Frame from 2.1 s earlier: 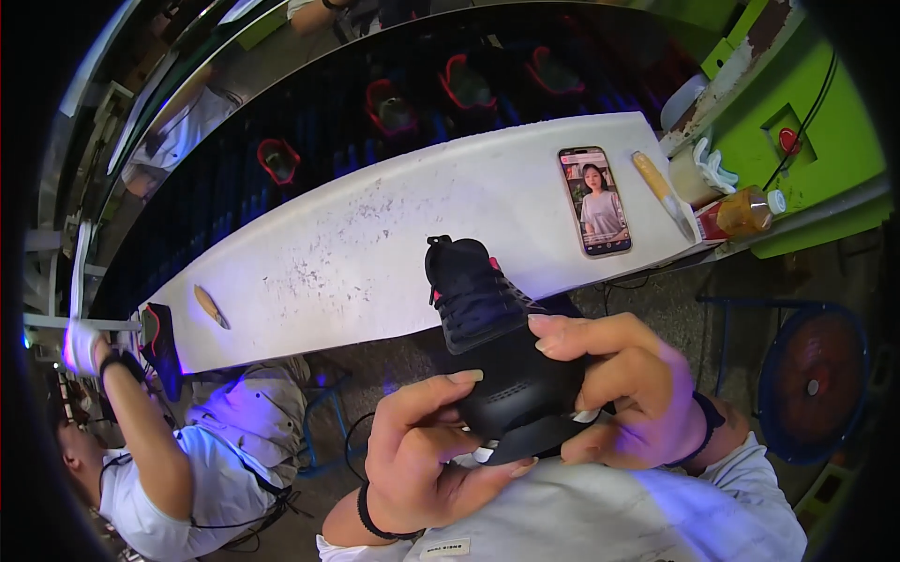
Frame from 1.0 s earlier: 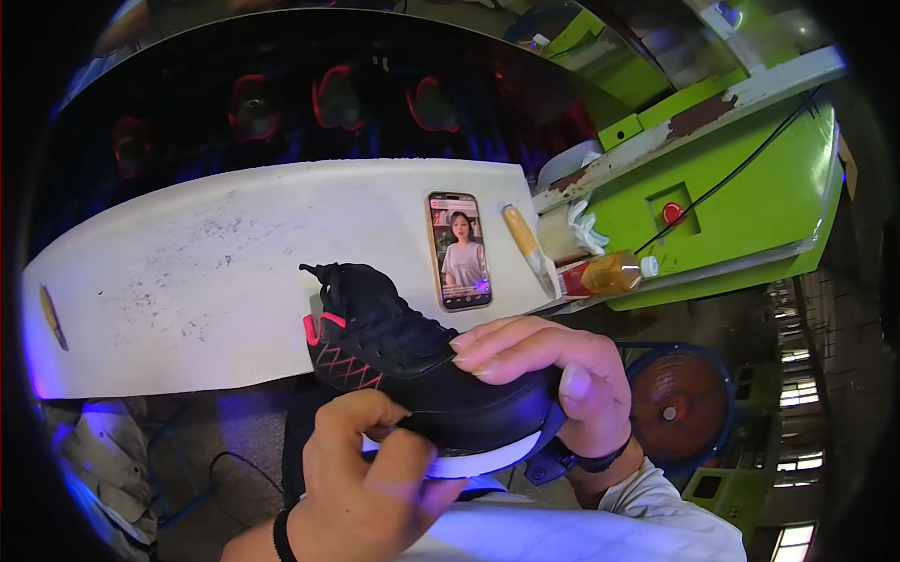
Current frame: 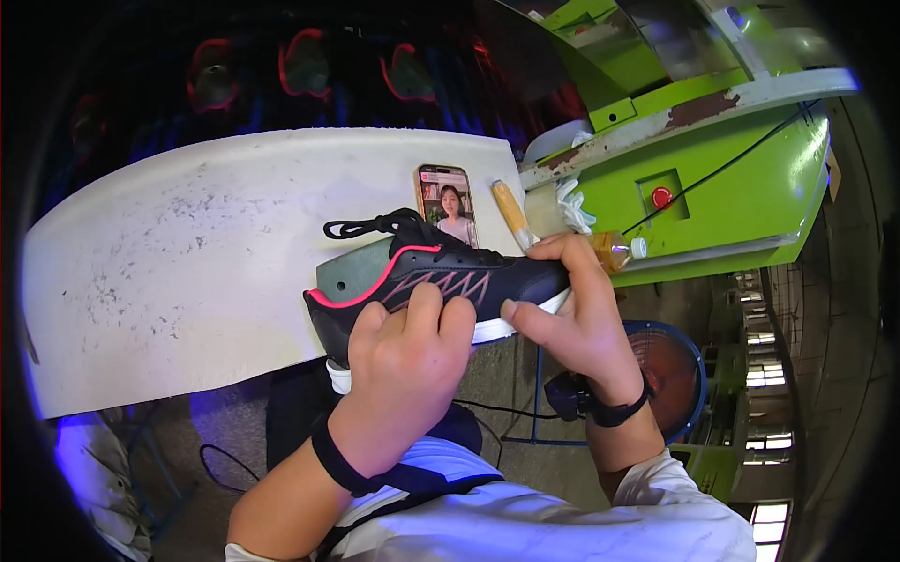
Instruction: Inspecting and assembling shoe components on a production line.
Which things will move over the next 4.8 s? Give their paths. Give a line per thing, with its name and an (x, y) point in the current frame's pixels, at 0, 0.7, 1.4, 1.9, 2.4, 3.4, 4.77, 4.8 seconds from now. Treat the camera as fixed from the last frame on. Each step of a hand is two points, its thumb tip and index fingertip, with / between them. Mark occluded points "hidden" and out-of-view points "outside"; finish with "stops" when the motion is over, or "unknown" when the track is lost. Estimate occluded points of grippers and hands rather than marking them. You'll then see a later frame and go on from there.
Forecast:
black shoe upper with pink trim: (429, 284) (326, 453) (336, 452) (297, 404) (238, 379) (343, 192) (284, 249) (293, 249)
white shoe sole: (485, 330) (403, 516) (415, 547) (361, 524) (286, 453) (460, 217) (367, 173) (375, 171)
left hand: (457, 352)/(449, 329) outside/(294, 552) outside/(354, 549) (358, 540)/(267, 487) (273, 527)/(165, 451) (324, 292)/(250, 88) (288, 303)/(208, 168) (301, 298)/(222, 157)
right hand: (511, 313)/(540, 256) (379, 494)/(394, 440) (398, 528)/(432, 492) (355, 496)/(367, 460) (294, 439)/(321, 392) (553, 110)/(435, 43) (455, 53)/(313, 75) (476, 63)/(335, 56)

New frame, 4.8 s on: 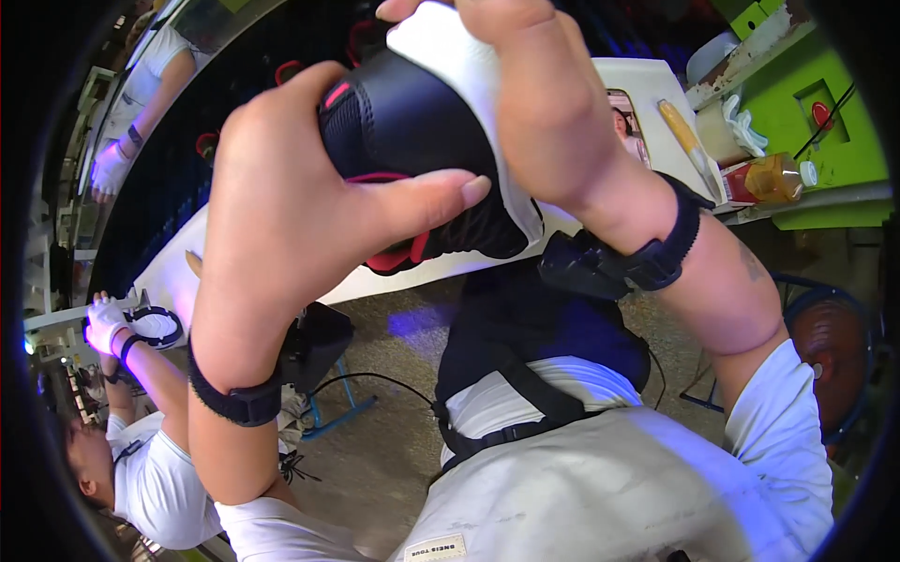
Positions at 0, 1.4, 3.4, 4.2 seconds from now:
black shoe upper with pink trim: (419, 152) (354, 269) hidden hidden
white shoe sole: (471, 84) (364, 345) hidden hidden
black shoe upper with pink trim: outside outside (304, 232) (571, 213)
left hand: (441, 194)/(361, 106) (358, 408)/(290, 270) (344, 299)/(297, 260) (489, 295)/(410, 219)
right hand: outside/(400, 20) (425, 330)/(390, 198) unknown

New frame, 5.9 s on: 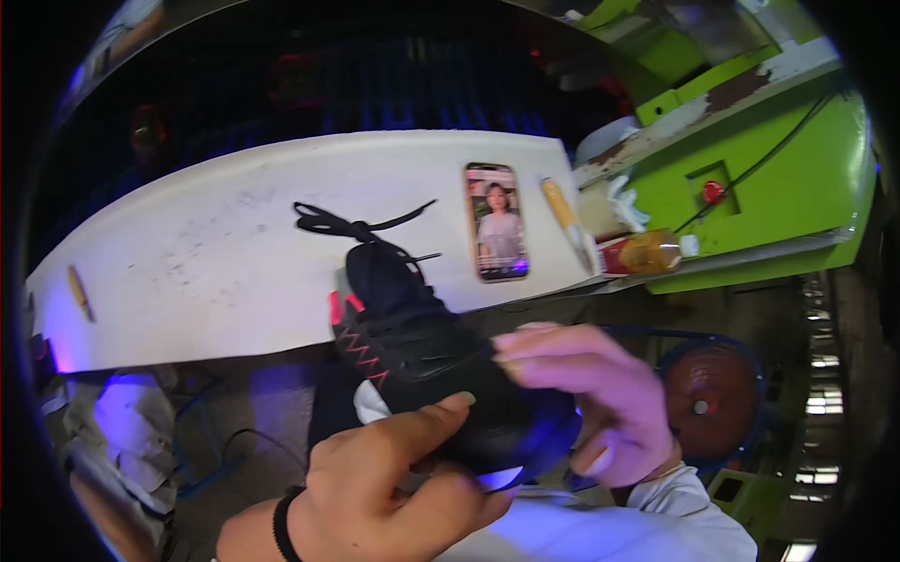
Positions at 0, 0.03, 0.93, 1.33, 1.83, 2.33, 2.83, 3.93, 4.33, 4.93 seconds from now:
black shoe upper with pink trim: (429, 365) (432, 354) (476, 298) (478, 291) (446, 297) (331, 420) (356, 412) (320, 375) (292, 351) (240, 316)
white shoe sole: (495, 478) (502, 467) (506, 360) (522, 339) (478, 368) (397, 496) (412, 506) (354, 487) (325, 429) (258, 364)
left hand: (495, 477)/(454, 467) (503, 459)/(472, 452) (461, 376)/(439, 358) (468, 343)/(465, 342) (468, 386)/(429, 309) outside/(287, 507) outside/(314, 504) (374, 527)/(278, 448) (308, 472)/(227, 416) (196, 356)/(182, 336)
right hand: (578, 470)/(522, 369) (579, 460)/(502, 366) (641, 297)/(589, 288) (561, 330)/(573, 272) (774, 387)/(653, 183) (383, 499)/(410, 456) (410, 503)/(434, 486) (359, 452)/(378, 432) (323, 422)/(352, 379) (280, 379)/(296, 334)

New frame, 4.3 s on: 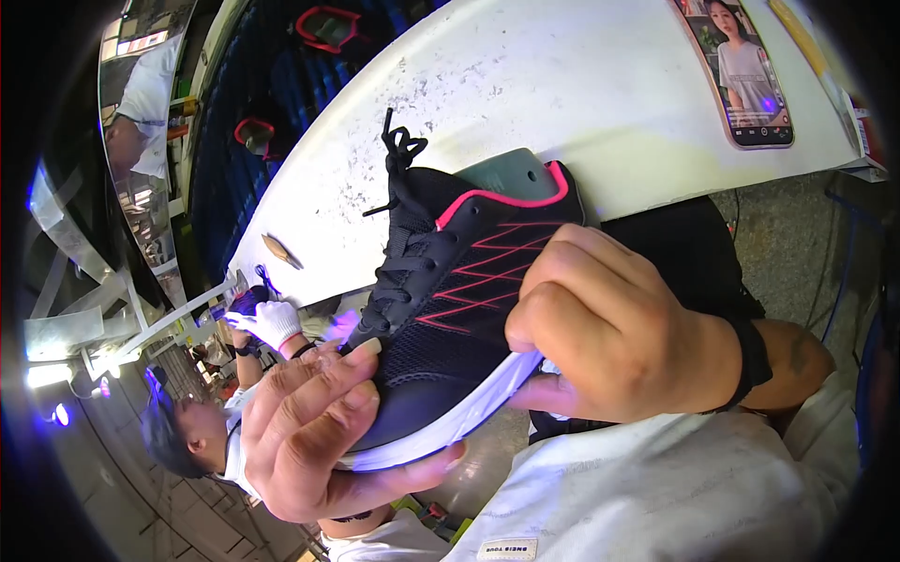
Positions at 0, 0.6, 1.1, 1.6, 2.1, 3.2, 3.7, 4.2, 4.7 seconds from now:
black shoe upper with pink trim: (457, 295) (414, 245) (298, 157) (309, 192) (330, 218) (520, 465) (392, 376) (413, 311) (408, 270)
white shoe sole: (492, 391) (442, 293) (558, 40) (387, 66) (329, 104) (675, 540) (449, 464) (435, 366) (437, 326)
left hand: (468, 433)/(363, 400) (378, 295)/(375, 266) (501, 218)/(184, 66) (397, 249)/(297, 116) (413, 238)/(285, 141) (494, 468)/(526, 485) (344, 556)/(318, 394) (423, 405)/(340, 334) (387, 320)/(321, 307)
right hand: (504, 367)/(535, 325) (453, 322)/(468, 265) unknown

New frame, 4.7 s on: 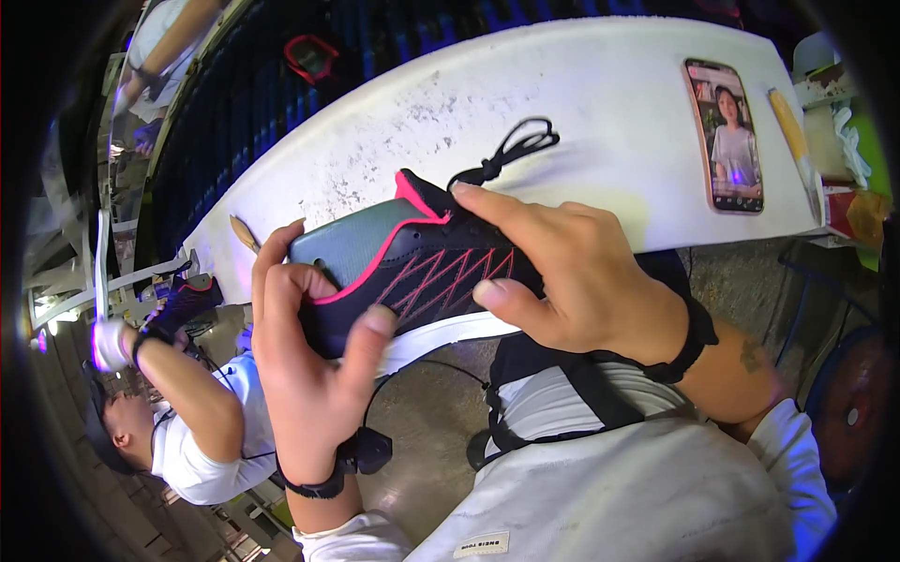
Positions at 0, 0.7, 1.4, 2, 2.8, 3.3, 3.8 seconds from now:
white shoe sole: (443, 333) hidden hidden hidden (695, 296) (631, 465) (612, 482)
black shoe upper with pink trim: hidden hidden outside (475, 204) (456, 213) (602, 294) (580, 357)
left hand: (387, 322)/(321, 296) (485, 197)/(447, 174) (478, 224)/(454, 215) (488, 293)/(416, 207) (492, 374)/(411, 283) (509, 473)/(400, 324) (580, 490)/(510, 467)

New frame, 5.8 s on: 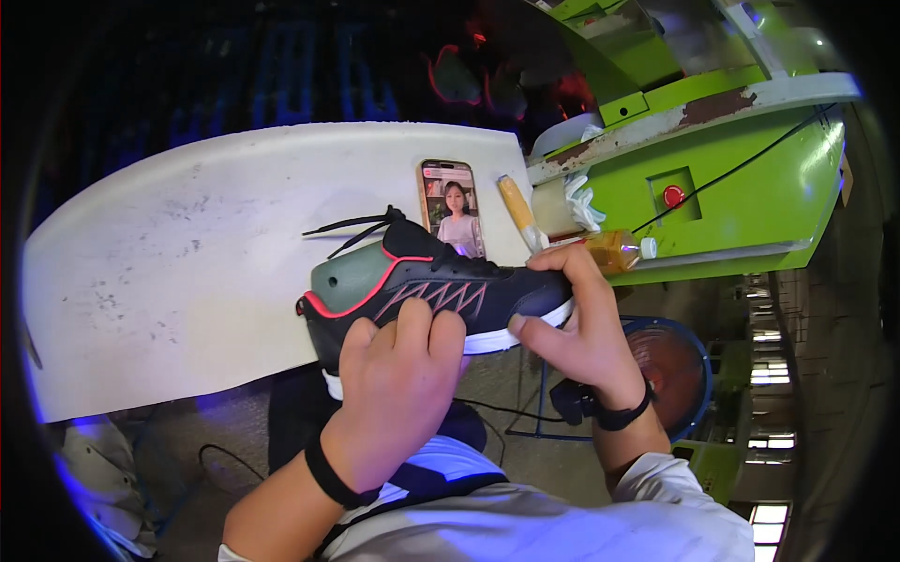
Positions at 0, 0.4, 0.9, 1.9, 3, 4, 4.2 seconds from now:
white shoe sole: (485, 340) (458, 420) (413, 538) (331, 491) (326, 343) (308, 196) (219, 222)
black shoe upper with pink trim: (436, 292) (333, 405) (331, 461) (272, 410) (286, 278) (165, 304) (174, 322)
left hand: (453, 364)/(440, 344) (438, 558)/(332, 539) outside (327, 539)/(234, 504) (222, 420)/(191, 336) (194, 378)/(119, 223) (233, 372)/(129, 215)
right hand: (520, 327)/(541, 268) outside (396, 547)/(421, 519) (329, 486)/(341, 444) (412, 279)/(402, 189) (415, 92)/(309, 54) (272, 81)/(219, 74)

